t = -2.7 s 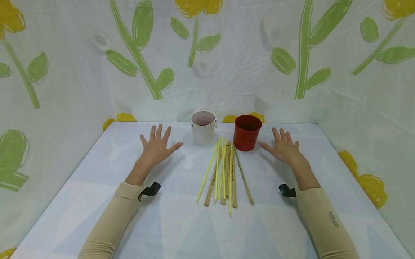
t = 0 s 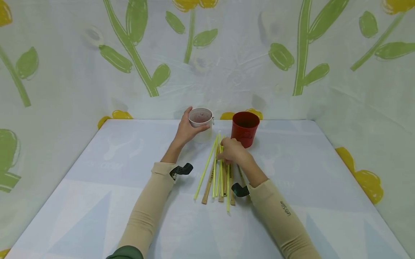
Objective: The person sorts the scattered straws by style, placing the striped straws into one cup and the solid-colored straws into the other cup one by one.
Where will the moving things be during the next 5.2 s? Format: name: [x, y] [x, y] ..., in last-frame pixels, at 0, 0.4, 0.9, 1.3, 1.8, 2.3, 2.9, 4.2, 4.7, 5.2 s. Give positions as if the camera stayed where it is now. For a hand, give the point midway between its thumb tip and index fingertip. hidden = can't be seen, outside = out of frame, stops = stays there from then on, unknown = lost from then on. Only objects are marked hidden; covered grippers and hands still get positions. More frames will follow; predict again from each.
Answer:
yellow wrapped straw: [221, 165] [222, 165] [222, 164] [224, 162] [222, 148] [218, 119] [214, 86] [206, 90] [204, 100] [199, 101]
right hand: [217, 152] [217, 157] [218, 156] [219, 151] [218, 135] [216, 106] [212, 81] [204, 88] [202, 101] [201, 104]

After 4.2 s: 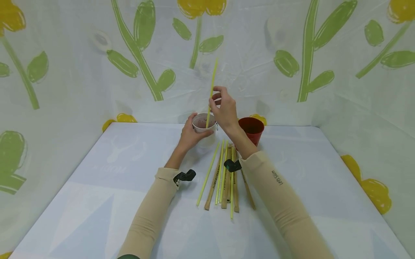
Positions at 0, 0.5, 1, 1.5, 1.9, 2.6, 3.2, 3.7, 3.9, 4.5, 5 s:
yellow wrapped straw: [211, 95] [209, 105] [204, 105] [200, 103] stops
right hand: [210, 93] [207, 106] [206, 108] [207, 108] [211, 112] [217, 123] [217, 130] [217, 144] [218, 150] [217, 159] [217, 161]

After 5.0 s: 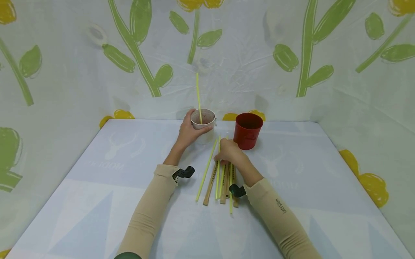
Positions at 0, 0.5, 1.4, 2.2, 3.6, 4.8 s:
yellow wrapped straw: [219, 168] [219, 167] [222, 152] [223, 142] [222, 108] [218, 74]
right hand: [216, 157] [216, 155] [217, 140] [219, 131] [220, 104] [215, 75]

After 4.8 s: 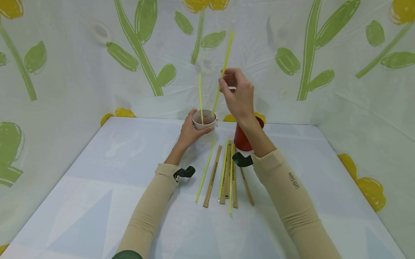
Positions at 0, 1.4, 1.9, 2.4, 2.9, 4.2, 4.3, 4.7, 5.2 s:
yellow wrapped straw: [222, 75] [212, 96] [211, 100] [211, 102] [205, 100] stops
right hand: [219, 76] [210, 102] [209, 105] [209, 106] [209, 106] [211, 118] [211, 120] [210, 127] [209, 140]

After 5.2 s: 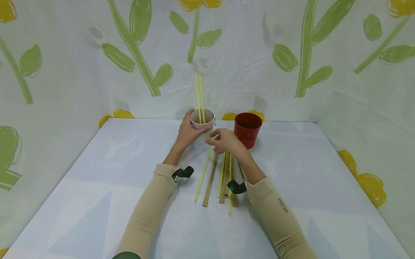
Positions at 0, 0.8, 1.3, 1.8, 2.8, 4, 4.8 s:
yellow wrapped straw: [205, 170] [205, 170] [204, 169] [206, 170] [209, 173] [213, 168] [217, 153]
right hand: [206, 140] [206, 156] [206, 159] [207, 159] [206, 161] [210, 156] [214, 140]

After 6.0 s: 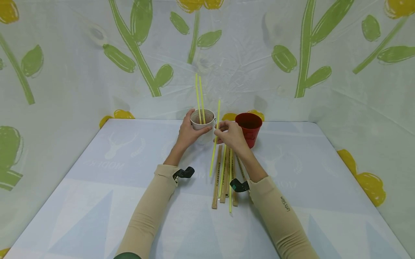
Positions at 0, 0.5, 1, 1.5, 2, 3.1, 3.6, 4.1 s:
yellow wrapped straw: [215, 137] [217, 129] [220, 122] [222, 118] [224, 113] [220, 77] [212, 70] [211, 83]
right hand: [215, 130] [216, 124] [218, 119] [220, 115] [223, 110] [218, 77] [210, 70] [209, 80]

